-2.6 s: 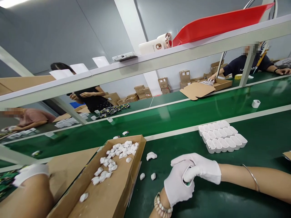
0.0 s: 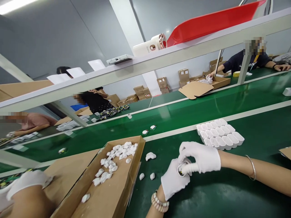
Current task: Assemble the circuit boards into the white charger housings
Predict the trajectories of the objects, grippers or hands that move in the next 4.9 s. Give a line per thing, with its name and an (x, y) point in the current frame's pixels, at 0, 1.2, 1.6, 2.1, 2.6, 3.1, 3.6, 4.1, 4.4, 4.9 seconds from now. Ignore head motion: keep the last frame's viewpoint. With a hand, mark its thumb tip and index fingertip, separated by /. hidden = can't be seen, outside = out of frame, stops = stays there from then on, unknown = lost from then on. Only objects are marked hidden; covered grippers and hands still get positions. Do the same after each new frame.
white charger housing: (183, 169) (194, 119) stops
white charger housing: (208, 143) (204, 144) (192, 166) (187, 161) (178, 152) (176, 152) (176, 153) (175, 154) (177, 156) (180, 171)
small circuit board: (182, 170) (193, 117) (193, 117) (193, 117) (193, 117) (193, 117) hidden hidden hidden hidden
small circuit board: (145, 132) (145, 132) hidden hidden hidden (174, 151) (172, 152) (171, 153) (174, 156) (176, 172)
left hand: (194, 173)/(194, 167) (208, 154)/(206, 149) (199, 170)/(194, 170) (193, 169)/(189, 164) (182, 156)/(178, 144) (179, 153)/(173, 142) (178, 155)/(173, 144) (178, 155)/(173, 145) (180, 159)/(174, 146) (192, 169)/(178, 147)
right hand: (181, 173)/(182, 167) (178, 121)/(179, 118) unknown

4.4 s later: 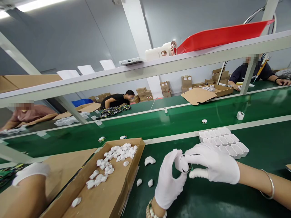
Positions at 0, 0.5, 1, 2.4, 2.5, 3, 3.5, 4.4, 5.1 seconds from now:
white charger housing: (181, 163) (185, 180) (185, 179) (188, 180) (188, 180) (192, 179) (194, 180) (193, 170) (227, 119)
small circuit board: (186, 164) (187, 182) (187, 185) (185, 183) (185, 183) (188, 182) (189, 183) (185, 172) hidden
left hand: (182, 167)/(178, 152) (195, 179)/(182, 154) (191, 179)/(174, 153) (197, 180)/(173, 149) (197, 180)/(171, 149) (197, 183)/(179, 150) (201, 186)/(177, 150) unknown
right hand: (188, 175)/(186, 169) (190, 199)/(179, 186) (190, 200)/(175, 168) (190, 192)/(172, 169) (192, 189)/(176, 169) (189, 174)/(185, 175) (188, 179)/(185, 172) (189, 182)/(184, 173) (201, 122)/(204, 122)

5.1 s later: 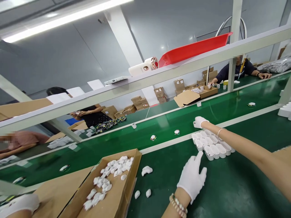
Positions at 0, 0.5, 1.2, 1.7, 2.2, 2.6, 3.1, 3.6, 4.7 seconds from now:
white charger housing: (199, 145) (192, 160) (171, 161) (172, 163) (172, 165) (172, 165) (175, 168) (178, 184) (177, 186)
small circuit board: (153, 137) (153, 137) (157, 136) (169, 165) (172, 165) (171, 165) (175, 170) (172, 188) (169, 192)
left hand: (202, 169)/(201, 152) (196, 167)/(195, 170) (174, 164)/(168, 153) (176, 165)/(171, 153) (175, 168)/(169, 154) (175, 168)/(170, 154) (177, 173)/(169, 154) (188, 183)/(177, 157) (186, 188)/(168, 158)
right hand: (192, 124)/(195, 124) (174, 133)/(175, 131) (159, 137)/(159, 134) (180, 171)/(177, 163) (180, 173)/(182, 172) (179, 169)/(180, 171) (181, 185)/(180, 177) (179, 203)/(174, 192) (177, 201)/(172, 182)

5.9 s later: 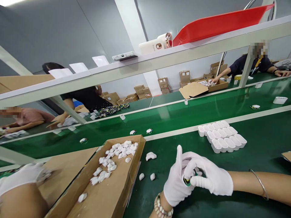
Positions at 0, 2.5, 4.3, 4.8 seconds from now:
white charger housing: (189, 176) (198, 163) (221, 111) (221, 111)
white charger housing: (201, 131) (201, 131) (179, 149) (180, 150)
small circuit board: (187, 180) (189, 166) hidden hidden
small circuit board: (133, 132) (133, 132) (174, 124) (191, 146)
right hand: (191, 185)/(187, 181) (188, 178)/(187, 168) (171, 123)/(171, 124) (192, 152)/(186, 143)

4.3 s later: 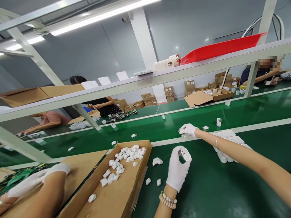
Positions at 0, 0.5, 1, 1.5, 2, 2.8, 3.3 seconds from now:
white charger housing: (186, 155) (189, 153) (192, 152) (193, 152) (201, 158) (202, 164) (207, 168)
small circuit board: (181, 131) (197, 150) (195, 153) (195, 155) (197, 163) (197, 172) (202, 176)
left hand: (187, 158)/(182, 147) (186, 158)/(185, 147) (188, 160)/(187, 149) (190, 161)/(187, 150) (197, 168)/(192, 154) (204, 175)/(200, 172) (209, 181)/(205, 182)
right hand: (178, 130)/(178, 131) (198, 158)/(193, 149) (197, 161)/(198, 164) (198, 161)/(197, 164) (197, 175)/(185, 148) (199, 167)/(196, 165) (195, 171)/(198, 174)

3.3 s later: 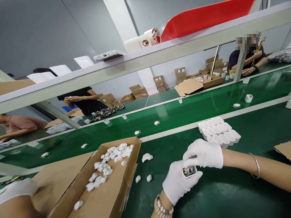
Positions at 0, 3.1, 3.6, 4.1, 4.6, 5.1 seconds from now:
white charger housing: (189, 171) (215, 110) stops
white charger housing: (211, 140) (175, 151) (174, 150) (175, 150) (176, 150) (178, 151)
small circuit board: (137, 133) hidden (181, 140) (180, 147) (179, 149) (182, 151)
left hand: (198, 171)/(194, 173) (178, 151)/(174, 140) (178, 152)/(170, 138) (178, 155)/(172, 141) (178, 155)/(174, 142) (179, 156)/(174, 143)

